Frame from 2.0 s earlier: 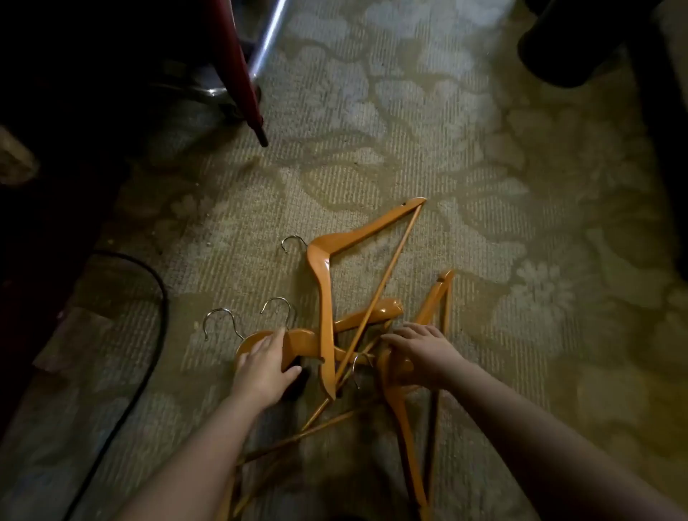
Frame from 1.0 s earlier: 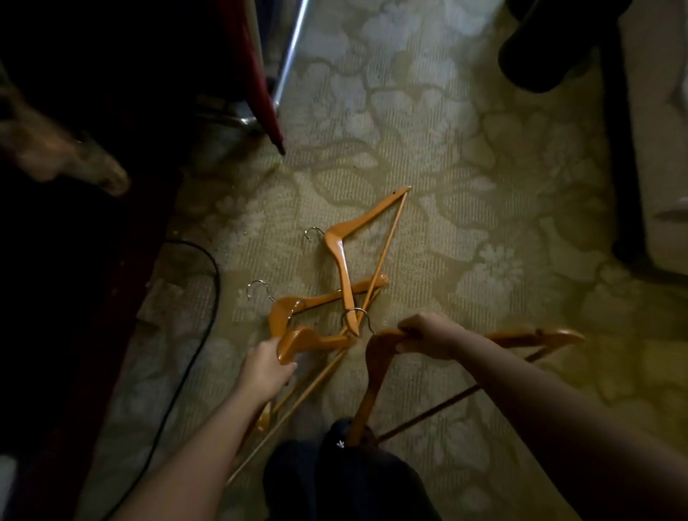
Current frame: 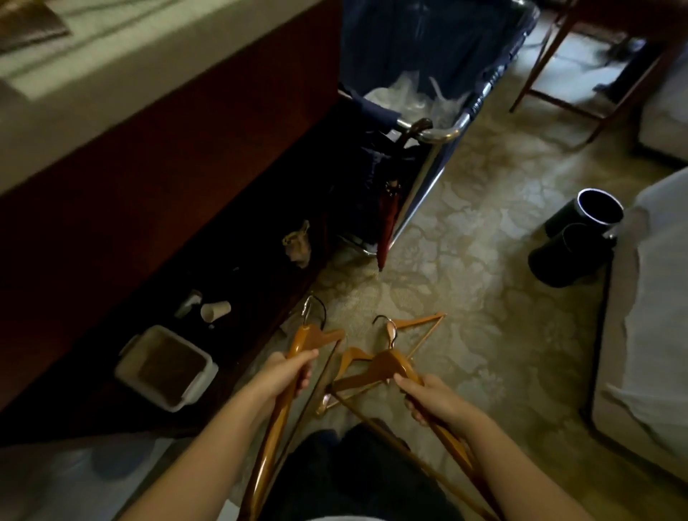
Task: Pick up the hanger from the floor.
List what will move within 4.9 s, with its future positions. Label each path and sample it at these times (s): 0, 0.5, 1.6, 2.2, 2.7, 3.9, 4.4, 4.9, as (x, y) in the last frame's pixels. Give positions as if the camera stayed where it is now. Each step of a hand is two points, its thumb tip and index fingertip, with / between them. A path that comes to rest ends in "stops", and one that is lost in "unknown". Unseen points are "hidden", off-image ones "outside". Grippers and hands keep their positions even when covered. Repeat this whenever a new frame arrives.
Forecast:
wooden hanger: (388, 366) (384, 344) outside outside outside hidden hidden hidden
wooden hanger: (305, 339) (291, 385) outside outside outside hidden hidden hidden
left hand: (319, 353)/(318, 367) (305, 388)/(307, 403) outside outside outside unknown
right hand: (393, 376)/(397, 394) (388, 348)/(403, 370) outside outside outside unknown

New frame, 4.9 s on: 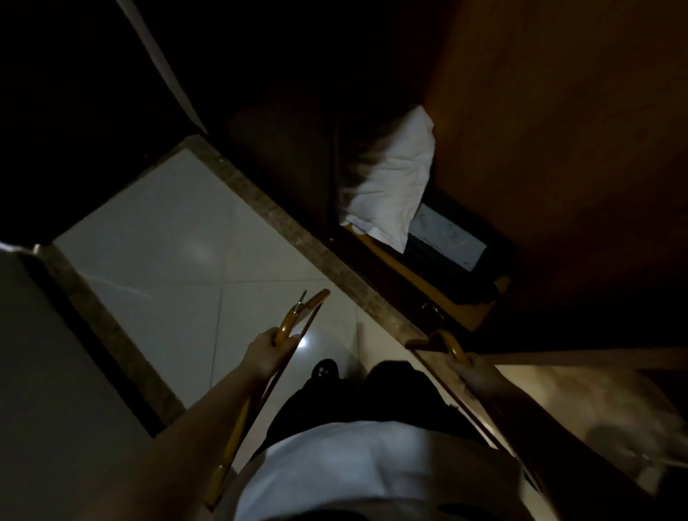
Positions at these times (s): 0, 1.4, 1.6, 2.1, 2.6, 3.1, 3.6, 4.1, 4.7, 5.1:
wooden hanger: (447, 344) outside outside hidden hidden hidden hidden hidden hidden hidden
wooden hanger: (289, 323) (573, 5) outside outside outside outside outside outside outside outside
left hand: (300, 334)/(294, 343) outside outside unknown
right hand: (445, 360)/(452, 371) outside outside unknown

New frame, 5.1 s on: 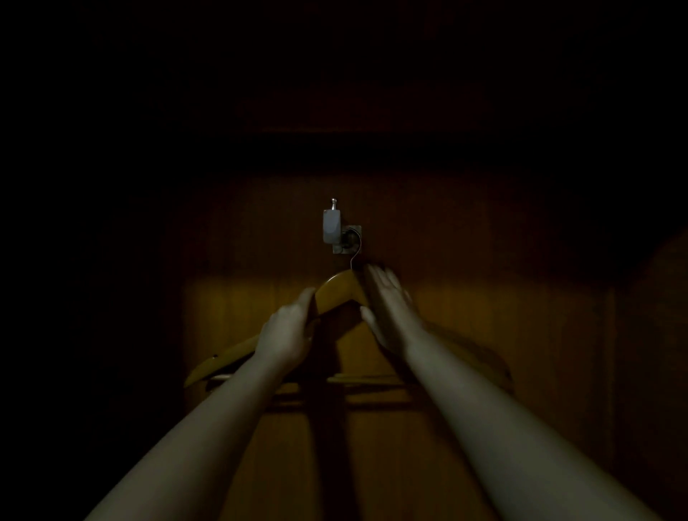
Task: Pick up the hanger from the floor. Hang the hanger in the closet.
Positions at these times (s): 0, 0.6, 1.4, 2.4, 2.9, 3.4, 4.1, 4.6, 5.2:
left hand: (311, 324)/(316, 285) (330, 339)/(317, 298) outside unknown
right hand: (362, 303)/(366, 259) (367, 332)/(377, 302) outside unknown

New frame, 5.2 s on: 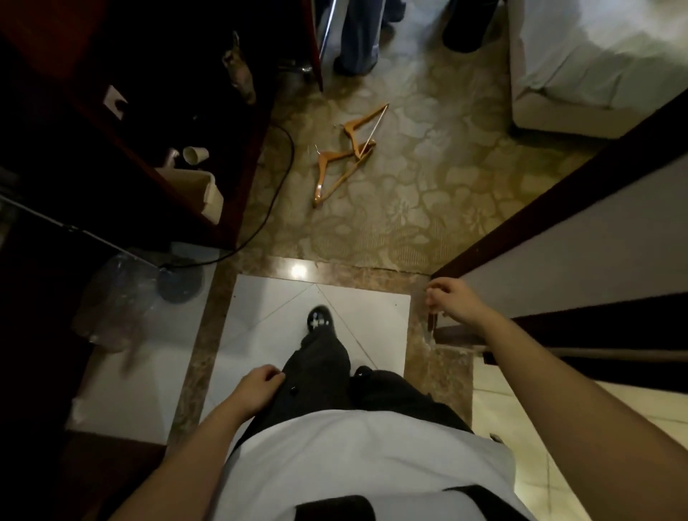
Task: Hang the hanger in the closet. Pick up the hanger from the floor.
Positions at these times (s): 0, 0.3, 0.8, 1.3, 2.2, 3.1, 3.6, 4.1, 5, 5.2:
slim wooden hanger: (350, 128) (350, 128) (350, 128) (350, 128) (350, 128) (348, 127) (348, 130) (349, 97) outside outside
broad-shouldered wooden hanger: (325, 158) (325, 158) (325, 158) (325, 158) (325, 158) (325, 156) (325, 161) (322, 132) (283, 22) (282, 30)
left hand: (283, 374)/(287, 381) (301, 266)/(303, 275) (315, 172)/(316, 179) (355, 105)/(361, 103) (326, 42)/(329, 47) (323, 152)/(313, 155) (329, 160)/(316, 157) (326, 127)/(318, 129) outside/(298, 26) outside/(299, 35)
right hand: (430, 290)/(423, 291) (440, 282)/(433, 290) (425, 134)/(418, 144) (458, 77)/(452, 89) (381, 22)/(378, 30) (357, 125)/(352, 120) (350, 128)/(345, 122) (351, 98)/(348, 95) outside outside

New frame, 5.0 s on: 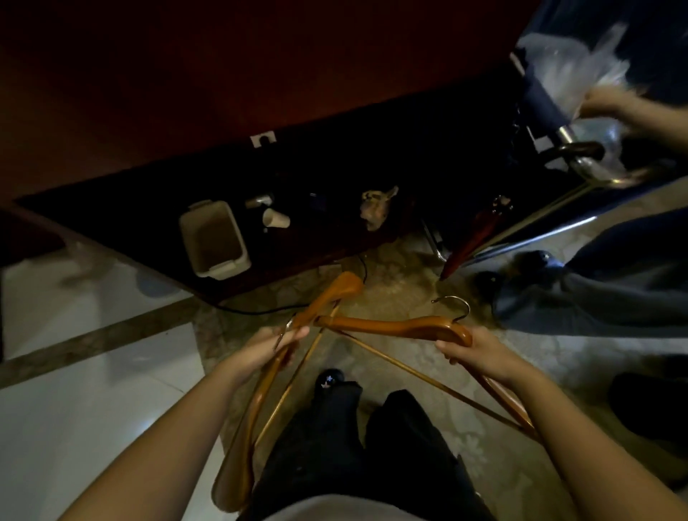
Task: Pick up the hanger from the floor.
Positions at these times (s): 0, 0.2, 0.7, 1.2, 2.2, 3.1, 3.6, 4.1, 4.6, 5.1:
slim wooden hanger: (439, 330) (412, 330) (371, 352) (332, 415) (168, 406) outside outside outside outside outside
broad-shouldered wooden hanger: (289, 333) (247, 359) (250, 494) outside outside outside outside outside outside outside
left hand: (311, 332)/(303, 349) (265, 354)/(267, 375) (261, 469)/(276, 497) outside outside outside unknown
right hand: (436, 345)/(435, 349) (407, 344)/(408, 351) (370, 359)/(384, 361) (334, 434)/(354, 420) (172, 422)/(190, 414) outside outside outside outside outside

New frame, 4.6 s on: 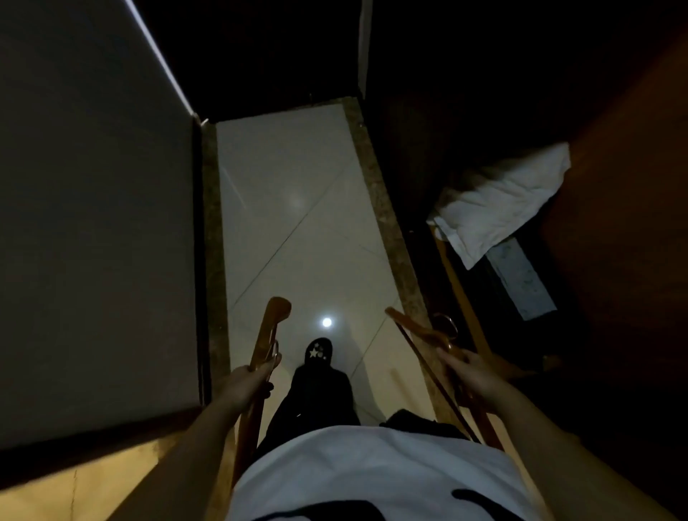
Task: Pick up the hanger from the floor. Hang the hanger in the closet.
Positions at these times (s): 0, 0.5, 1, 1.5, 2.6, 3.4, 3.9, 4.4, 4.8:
slim wooden hanger: (443, 343) (439, 308) (489, 207) (598, 175) outside hidden hidden hidden hidden
broad-shouldered wooden hanger: (261, 363) (287, 247) (359, 181) (460, 105) outside hidden hidden hidden hidden
left hand: (279, 357)/(272, 372) (302, 253)/(293, 260) (370, 186)/(360, 194) (484, 102)/(469, 120) outside unknown
right hand: (435, 351)/(434, 358) (430, 311)/(428, 325) (480, 207)/(477, 215) (576, 177)/(584, 178) outside unknown

